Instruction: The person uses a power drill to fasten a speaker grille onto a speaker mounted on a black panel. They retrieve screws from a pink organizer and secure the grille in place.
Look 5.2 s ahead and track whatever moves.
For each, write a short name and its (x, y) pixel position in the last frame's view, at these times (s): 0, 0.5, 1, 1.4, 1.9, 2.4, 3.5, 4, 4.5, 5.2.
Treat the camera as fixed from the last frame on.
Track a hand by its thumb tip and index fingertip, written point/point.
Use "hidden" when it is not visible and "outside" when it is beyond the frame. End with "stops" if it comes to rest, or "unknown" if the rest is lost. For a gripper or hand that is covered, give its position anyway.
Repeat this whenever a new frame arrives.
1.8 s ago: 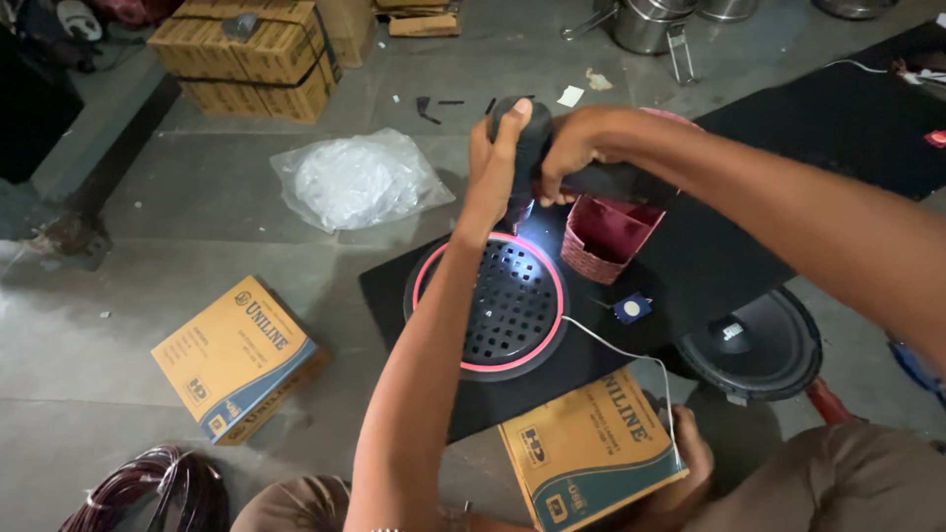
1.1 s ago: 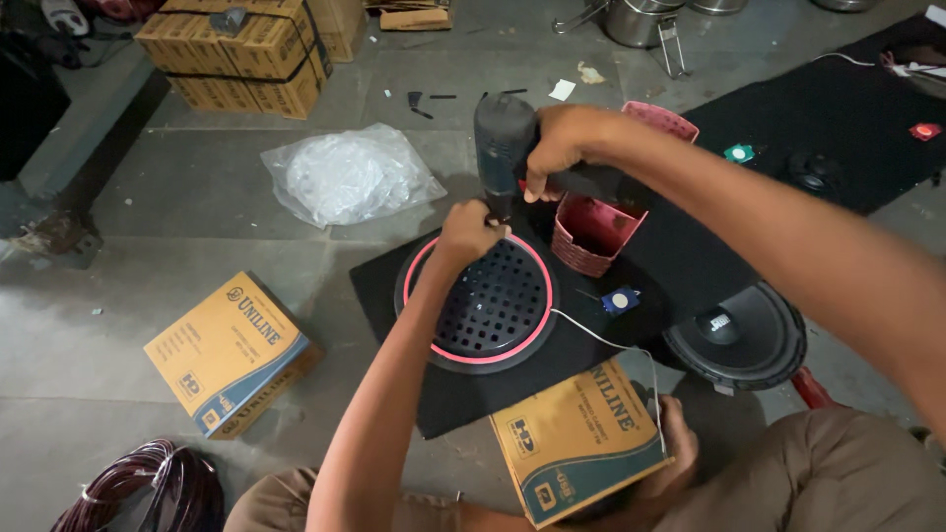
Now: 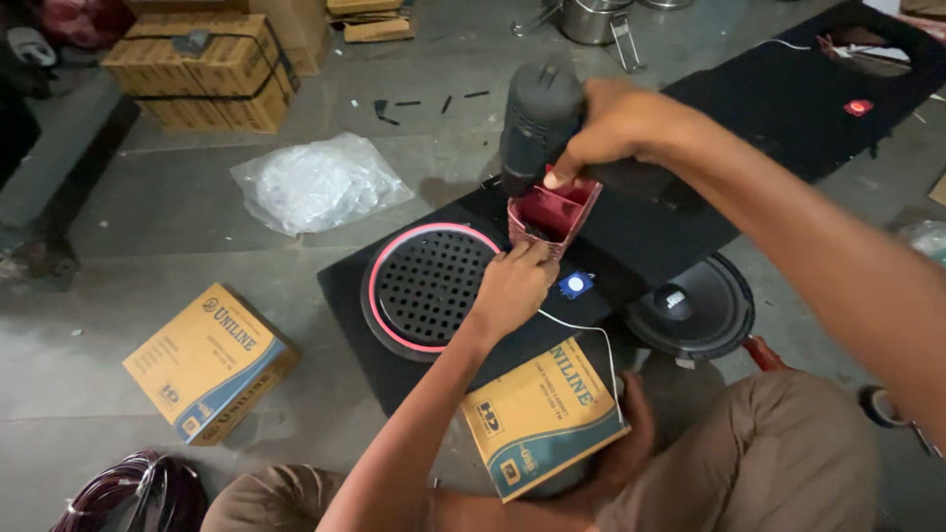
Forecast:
dark grey power drill: (541, 121) (526, 120) (518, 128) (511, 129) (488, 140) (492, 123) (480, 122) (477, 119) (481, 124) (480, 126)
left hand: (547, 275)/(547, 273) (489, 220)/(491, 205) (476, 220)/(482, 211) (472, 220)/(479, 214) (453, 206)/(462, 192) (459, 217)/(470, 208) (462, 219)/(477, 213) (431, 117)/(455, 108) (454, 95)/(468, 98) (453, 96)/(467, 105)
right hand: (562, 184)/(566, 146) (539, 178)/(545, 157) (528, 187)/(531, 160) (520, 185)/(518, 163) (497, 192)/(503, 177) (498, 175)/(502, 160) (496, 172)/(498, 156) (491, 174)/(498, 165) (505, 184)/(509, 184) (507, 184)/(517, 181)

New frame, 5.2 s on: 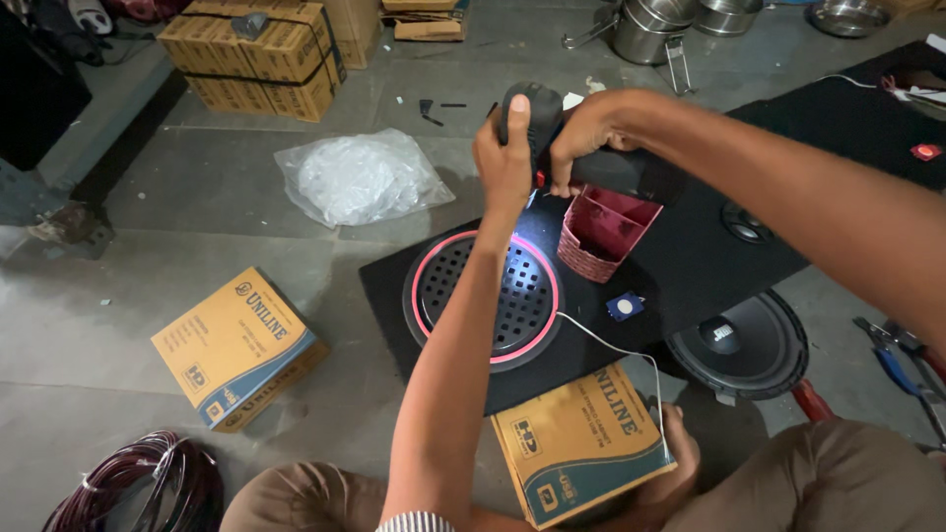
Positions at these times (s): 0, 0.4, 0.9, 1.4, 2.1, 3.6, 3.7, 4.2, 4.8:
dark grey power drill: (540, 133) (540, 133) (541, 135) (536, 139) (541, 137) (593, 124) (647, 141) (909, 427) (891, 444)
left hand: (519, 100)/(527, 111) (518, 100)/(527, 110) (517, 101)/(525, 110) (510, 107)/(516, 116) (518, 107)/(523, 117) (479, 223)/(474, 222) (480, 224)/(473, 225) (487, 227)/(479, 228) (474, 220)/(454, 219)
right hand: (560, 194)/(570, 191) (560, 192)/(566, 191) (558, 193)/(569, 195) (561, 198)/(575, 195) (562, 194)/(565, 193) (596, 189)/(582, 159) (639, 210)/(609, 140) (858, 451)/(856, 427) (843, 470)/(847, 442)

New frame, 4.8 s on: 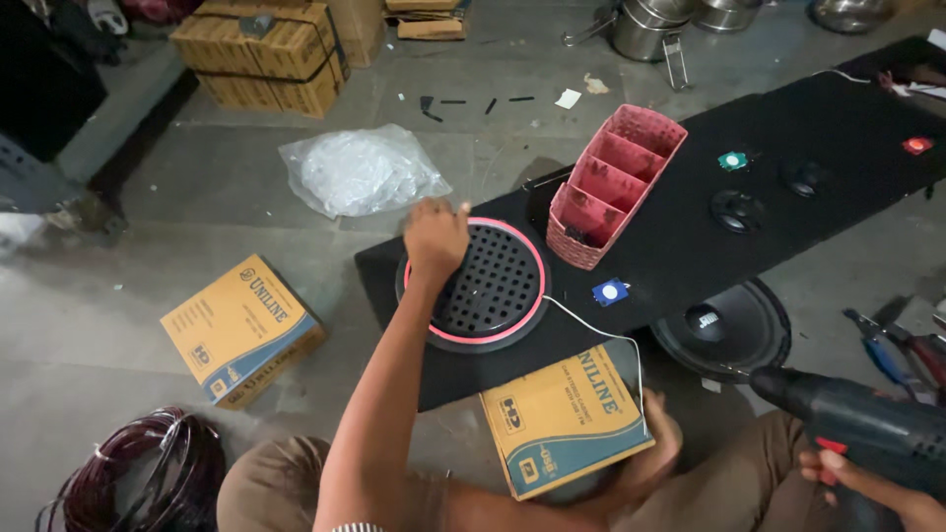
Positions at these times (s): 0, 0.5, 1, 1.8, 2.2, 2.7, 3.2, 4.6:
dark grey power drill: (872, 426) (621, 197) (568, 174) (563, 172) (527, 155) (532, 143) (510, 152) (524, 150)
left hand: (465, 210)/(447, 209) (451, 215)/(433, 223) stops
right hand: (824, 451)/(830, 425) (584, 229)/(581, 213) (543, 200)/(548, 201) (542, 200)/(547, 198) (531, 193)/(543, 194) (535, 177)/(555, 188) (524, 184)/(541, 183) (542, 189)/(549, 188)

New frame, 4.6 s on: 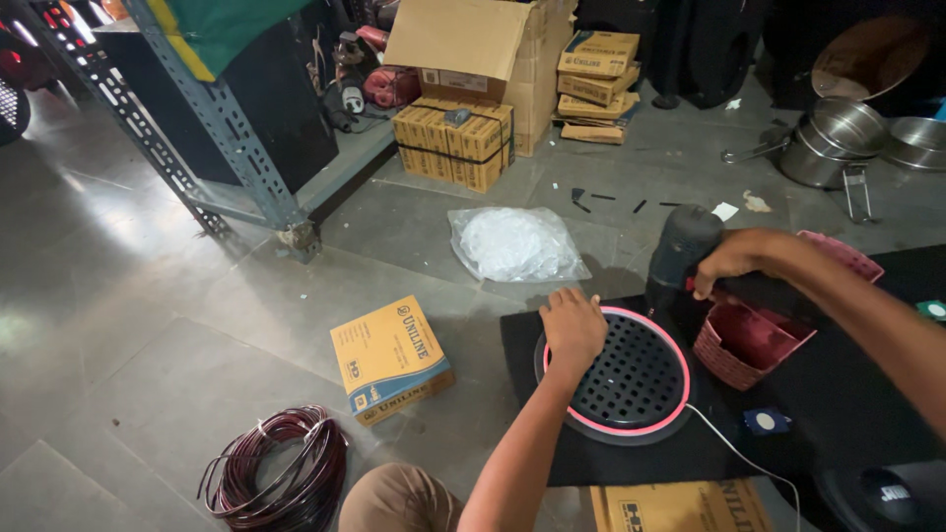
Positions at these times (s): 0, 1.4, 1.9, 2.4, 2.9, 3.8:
dark grey power drill: (686, 254) (690, 251) (687, 251) (681, 258) (681, 252) outside
left hand: (595, 297)/(575, 299) (600, 301)/(581, 302) (598, 301)/(579, 304) (599, 303)/(579, 304) (600, 304)/(581, 307) (655, 345)/(643, 308)
right hand: (700, 297)/(707, 296) (713, 302)/(727, 301) (716, 304)/(726, 301) (723, 304)/(736, 296) (711, 301)/(720, 299) outside

